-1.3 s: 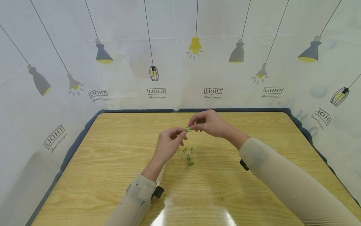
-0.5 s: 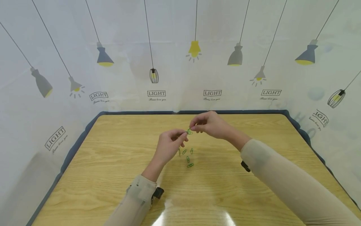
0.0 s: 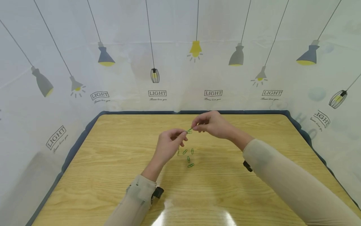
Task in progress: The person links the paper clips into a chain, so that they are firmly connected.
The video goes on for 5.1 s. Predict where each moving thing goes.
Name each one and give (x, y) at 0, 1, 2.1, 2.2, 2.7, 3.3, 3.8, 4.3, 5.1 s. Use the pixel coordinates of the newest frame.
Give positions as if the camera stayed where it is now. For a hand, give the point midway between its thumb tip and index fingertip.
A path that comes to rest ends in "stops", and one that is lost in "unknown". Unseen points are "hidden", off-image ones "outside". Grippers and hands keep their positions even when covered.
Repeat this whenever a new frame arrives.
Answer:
green paper clip chain: (179, 151) (182, 147) (177, 152) (177, 153) (175, 154) (176, 156) stops
right hand: (193, 127) (191, 123) (190, 128) (189, 128) (190, 135) (192, 147) stops

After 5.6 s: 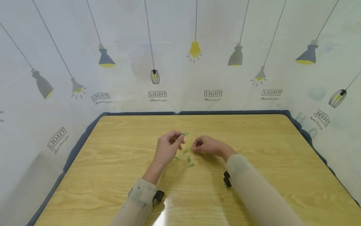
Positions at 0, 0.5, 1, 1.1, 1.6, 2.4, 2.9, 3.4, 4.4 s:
green paper clip chain: (177, 158) (177, 158) (181, 159) (181, 159) (181, 159) (184, 157) (181, 154) (178, 153) (176, 152)
green paper clip: (186, 134) (187, 135) (192, 139) (193, 139) (192, 140) hidden hidden hidden hidden
green paper clip: (191, 149) (194, 133) (195, 135) (195, 136) (193, 137) (195, 133) (189, 134) (184, 132) (182, 129)
left hand: (185, 134) (185, 135) (190, 138) (191, 138) (190, 138) (192, 138) (188, 135) (184, 134) (182, 130)
right hand: (193, 147) (196, 133) (197, 135) (197, 135) (196, 136) (198, 132) (193, 132) (190, 133) (190, 161)

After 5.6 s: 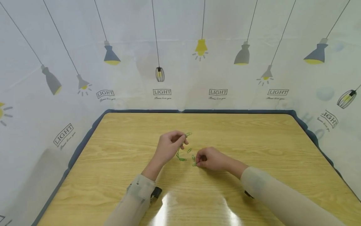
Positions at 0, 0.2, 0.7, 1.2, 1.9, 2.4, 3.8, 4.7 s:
green paper clip: (195, 164) (196, 165) (202, 140) (199, 129) (192, 132) (193, 135) stops
left hand: (187, 136) (187, 136) (187, 136) (188, 137) (189, 138) (191, 139) (195, 138) (189, 137)
right hand: (197, 162) (197, 162) (202, 139) (198, 128) (193, 131) (194, 134) (195, 133) (196, 138)

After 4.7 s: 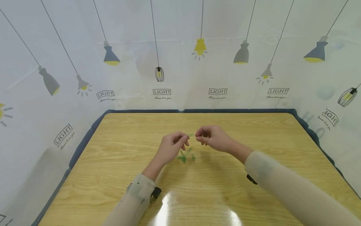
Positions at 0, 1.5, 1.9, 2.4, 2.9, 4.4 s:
green paper clip: (193, 157) (195, 154) (198, 136) (198, 129) (192, 130) (199, 138)
right hand: (196, 137) (196, 149) (197, 135) (195, 127) (193, 129) (199, 139)

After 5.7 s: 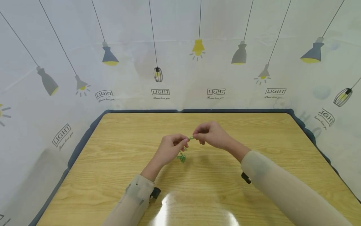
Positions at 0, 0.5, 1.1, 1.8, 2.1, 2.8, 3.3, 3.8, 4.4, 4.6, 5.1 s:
green paper clip: (192, 137) (195, 137) (193, 136) (190, 138) (188, 136) (183, 137) (177, 136) stops
left hand: (189, 139) (188, 138) (184, 143) (190, 138) (189, 136) (183, 138) (177, 137) stops
right hand: (193, 135) (196, 135) (196, 134) (192, 136) (190, 136) (189, 128) (192, 129) (187, 138) (185, 146) stops

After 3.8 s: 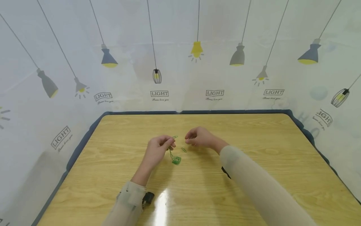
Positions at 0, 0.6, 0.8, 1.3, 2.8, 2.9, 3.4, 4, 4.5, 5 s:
green paper clip chain: (175, 158) (175, 158) (175, 158) (175, 159) (177, 160) (177, 159) (176, 160) (176, 156) (184, 144) (189, 143)
green paper clip: (174, 137) (174, 138) (175, 138) (174, 138) (184, 139) (184, 139) (185, 140) hidden hidden hidden
green paper clip: (184, 149) (184, 149) (184, 149) (184, 150) (186, 138) (187, 138) (188, 139) (195, 138) (205, 139) (213, 139)
left hand: (175, 139) (175, 140) (175, 140) (175, 140) (184, 141) stops
right hand: (186, 140) (184, 147) (184, 148) (186, 148) (187, 137) (187, 137) (189, 137) (198, 137) (208, 137) (215, 138)

